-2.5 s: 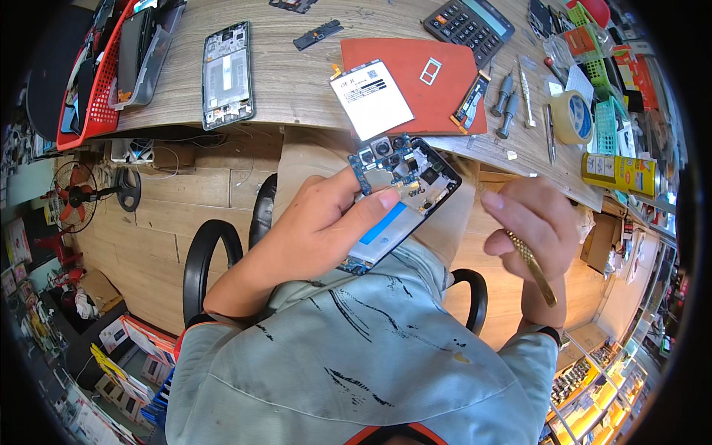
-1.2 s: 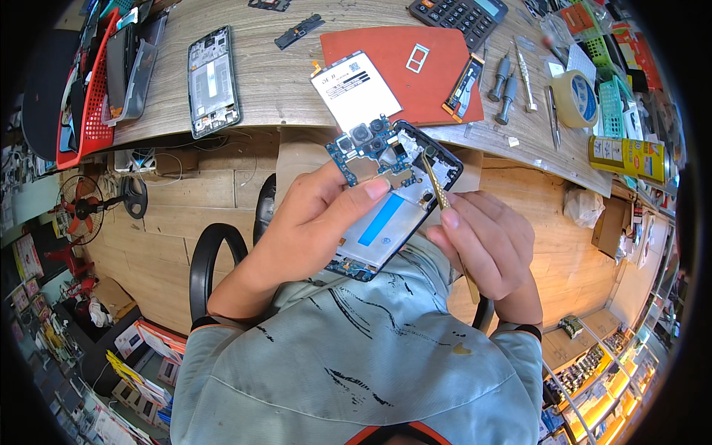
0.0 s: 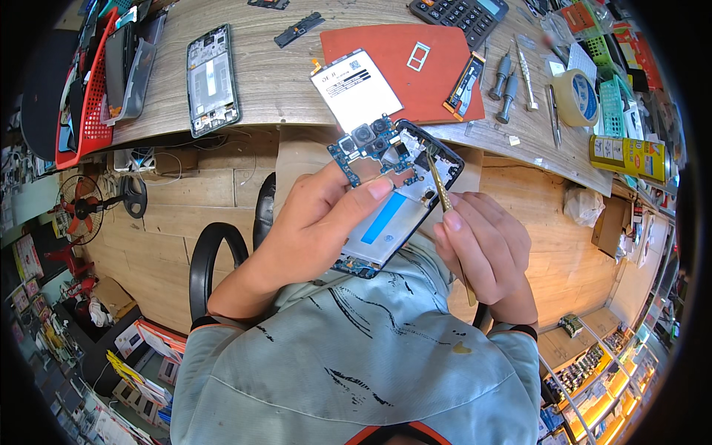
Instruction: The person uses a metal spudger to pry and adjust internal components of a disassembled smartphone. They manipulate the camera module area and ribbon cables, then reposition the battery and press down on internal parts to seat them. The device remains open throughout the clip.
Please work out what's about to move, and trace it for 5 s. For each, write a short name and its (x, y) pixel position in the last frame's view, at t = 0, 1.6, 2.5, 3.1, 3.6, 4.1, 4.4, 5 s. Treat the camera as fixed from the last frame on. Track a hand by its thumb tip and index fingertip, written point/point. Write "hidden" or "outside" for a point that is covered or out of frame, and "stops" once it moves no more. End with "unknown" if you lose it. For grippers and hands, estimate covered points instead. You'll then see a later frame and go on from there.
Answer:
open smartphone chassis with blue strip: (394, 205) (398, 187) (405, 191) (404, 187) (406, 185) (405, 182) (411, 183) (417, 197)
blue motherboard with cameras: (373, 156) (369, 141) (379, 144) (378, 140) (380, 140) (379, 138) (385, 138) (393, 150)
gold metal tweezers: (452, 218) (554, 187) (560, 187) (562, 185) (565, 179) (564, 179) (561, 206) (550, 224)
left hand: (384, 180)/(401, 170) (380, 158)/(392, 153) (385, 166)/(393, 155) (385, 161)/(395, 153) (388, 158)/(396, 147) (388, 156)/(397, 149) (393, 159)/(404, 150) (402, 170)/(415, 168)
right hand: (431, 223)/(449, 207) (573, 198)/(554, 177) (554, 179)/(560, 171) (554, 173)/(557, 167) (555, 168)/(553, 168) (554, 167)/(555, 165) (547, 199)/(557, 189) (539, 232)/(550, 221)

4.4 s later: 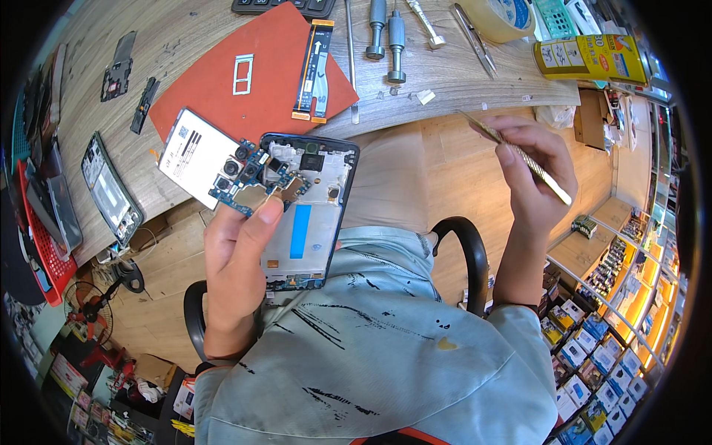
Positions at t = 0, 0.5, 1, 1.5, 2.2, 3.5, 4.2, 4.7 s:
open smartphone chassis with blue strip: (307, 214) (319, 225) (323, 227) (325, 232) (333, 232) (344, 229) (344, 222) (355, 232)
blue motherboard with cameras: (258, 180) (272, 188) (277, 188) (274, 177) (283, 174) (298, 172) (296, 166) (316, 173)
gold metal tweezers: (517, 155) (502, 195) (497, 217) (485, 222) (476, 228) (479, 235) (472, 250) (469, 260)
left hand: (270, 204)/(291, 175) (285, 210)/(311, 189) (286, 216)/(311, 187) (265, 198)/(344, 162) (270, 184)/(342, 149) (284, 186)/(367, 159) (287, 184)/(368, 180) (312, 190)/(372, 193)
right hand: (496, 151)/(506, 135) (489, 209)/(500, 192) (484, 237)/(499, 216) (469, 245)/(483, 224) (459, 246)/(469, 230) (468, 250)/(468, 235) (462, 259)/(457, 254) (459, 274)/(458, 271)

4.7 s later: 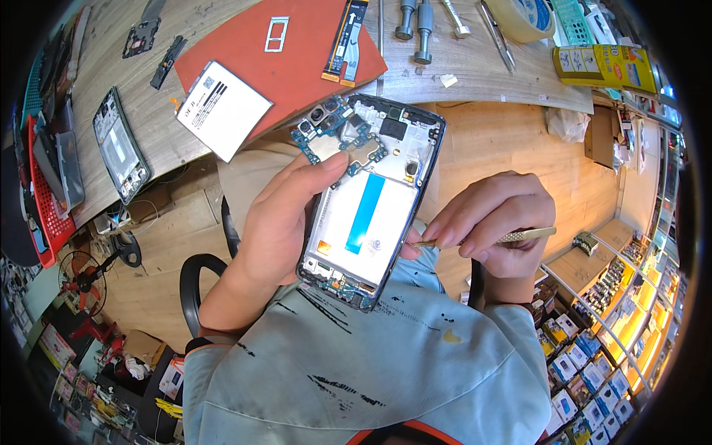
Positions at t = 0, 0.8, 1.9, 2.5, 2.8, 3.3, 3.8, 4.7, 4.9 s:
open smartphone chassis with blue strip: (372, 201) (378, 202) (375, 211) stops
blue motherboard with cameras: (338, 138) (338, 148) (337, 166) (341, 169) (343, 170) (344, 169) (348, 172) stops
gold metal tweezers: (484, 239) (500, 200) (452, 224) (451, 223) (447, 221) (435, 214) (435, 218) (429, 215) (428, 216)
left hand: (333, 153)/(391, 166) (345, 171)/(377, 156) (348, 195)/(378, 172) (354, 204)/(373, 176) (356, 206)/(372, 172) (353, 202)/(376, 171) (357, 202)/(380, 176) (356, 203)/(370, 191) (357, 205)/(370, 188)
right hand: (474, 253)/(472, 250) (518, 210)/(506, 198) (424, 220)/(429, 208) (426, 210)/(430, 204) (425, 213)/(426, 205) (417, 230)/(414, 197) (422, 232)/(415, 202) (417, 213)/(411, 200) (418, 208)/(413, 202)

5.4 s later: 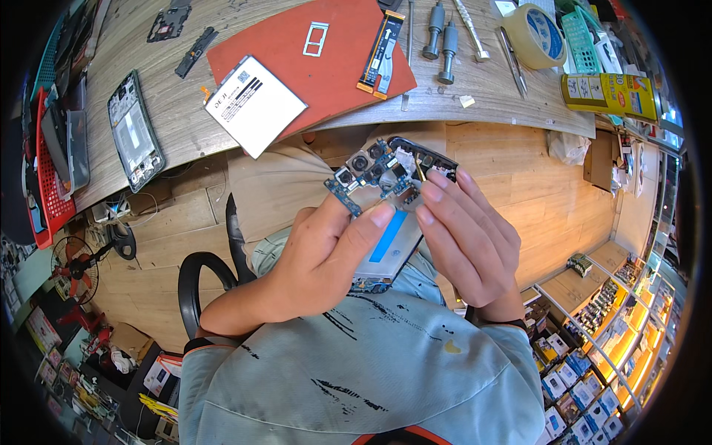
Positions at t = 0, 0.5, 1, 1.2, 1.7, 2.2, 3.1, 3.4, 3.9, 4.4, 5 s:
blue motherboard with cameras: (374, 182) (373, 182) (371, 183) (370, 189) (361, 192) (347, 181) (350, 188) (352, 187) stops
gold metal tweezers: (441, 225) (443, 226) (460, 237) (515, 250) (535, 209) (484, 227) (481, 207) (481, 210) (483, 202) (489, 200) (483, 205)
left hand: (379, 212)/(389, 191) (379, 212)/(387, 197) (380, 212)/(388, 193) (381, 220)/(384, 191) (372, 219)/(374, 196) (357, 206)/(373, 184) (363, 216)/(375, 189) (365, 216)/(377, 189) (369, 216)/(384, 192) (366, 219)/(381, 197) (366, 221)/(380, 194)
right hand: (430, 216)/(429, 208) (430, 222)/(427, 207) (439, 247)/(449, 221) (493, 255)/(491, 215) (539, 214)/(497, 158) (475, 244)/(478, 214) (478, 213)/(464, 189) (470, 212)/(463, 188) (478, 205)/(463, 181) (490, 199)/(467, 176) (487, 211)/(463, 185)

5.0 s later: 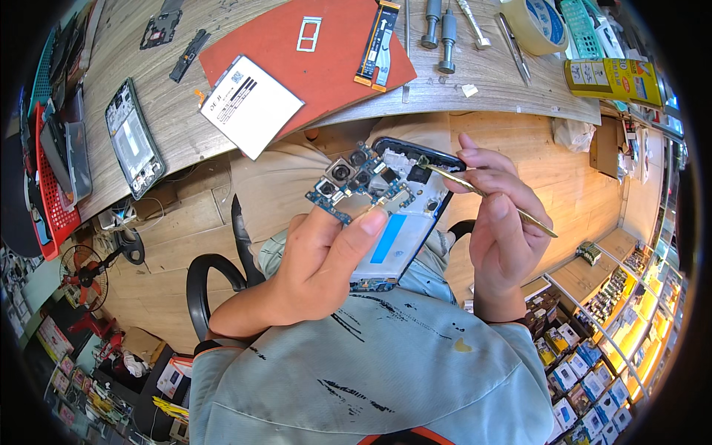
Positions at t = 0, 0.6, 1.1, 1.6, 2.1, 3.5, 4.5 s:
open smartphone chassis with blue strip: (397, 219) (398, 221) (398, 220) (399, 226) (385, 224) (371, 206) (367, 229)
blue motherboard with cameras: (358, 187) (357, 188) (361, 188) (376, 189) (348, 179) (359, 163) (394, 166)
gold metal tweezers: (491, 198) (489, 201) (489, 198) (490, 195) (516, 59) (490, 31) (490, 31)
left hand: (371, 218)/(384, 189) (371, 220)/(384, 188) (375, 220)/(386, 190) (378, 221)/(387, 201) (361, 209)/(389, 189) (377, 202)/(367, 163) (382, 244)/(380, 185)
right hand: (495, 204)/(468, 177) (484, 212)/(464, 185) (490, 208)/(464, 187) (499, 205)/(467, 182) (504, 43)/(507, 22) (391, 187)/(410, 153) (426, 182)/(438, 149)

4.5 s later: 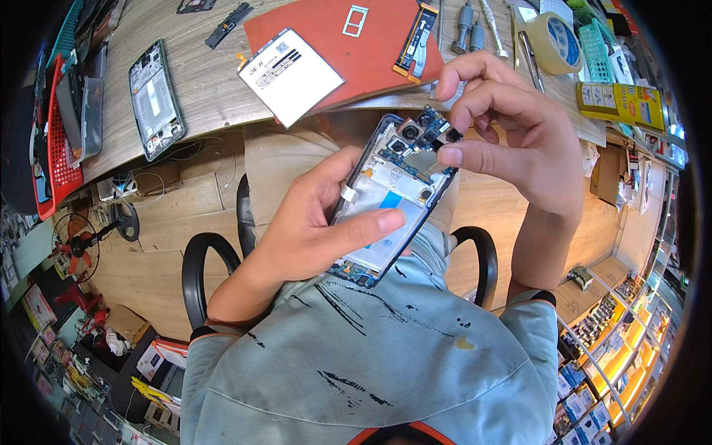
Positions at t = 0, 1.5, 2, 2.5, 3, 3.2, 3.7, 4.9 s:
blue motherboard with cameras: (419, 146) (418, 148) (416, 158) (410, 166) stops
left hand: (402, 217)/(401, 165) (401, 205)/(400, 159) (405, 204)/(403, 161) (402, 192)/(403, 167) (398, 191)/(400, 157) (398, 189)/(402, 167) (398, 190)/(403, 180) (397, 194)/(396, 183)
right hand: (447, 164)/(461, 134) (439, 167)/(452, 133) (442, 177)/(454, 148) (439, 178)/(451, 148) (439, 183)/(455, 149) (439, 182)/(452, 152) (439, 179)/(450, 148) (434, 161)/(435, 137)

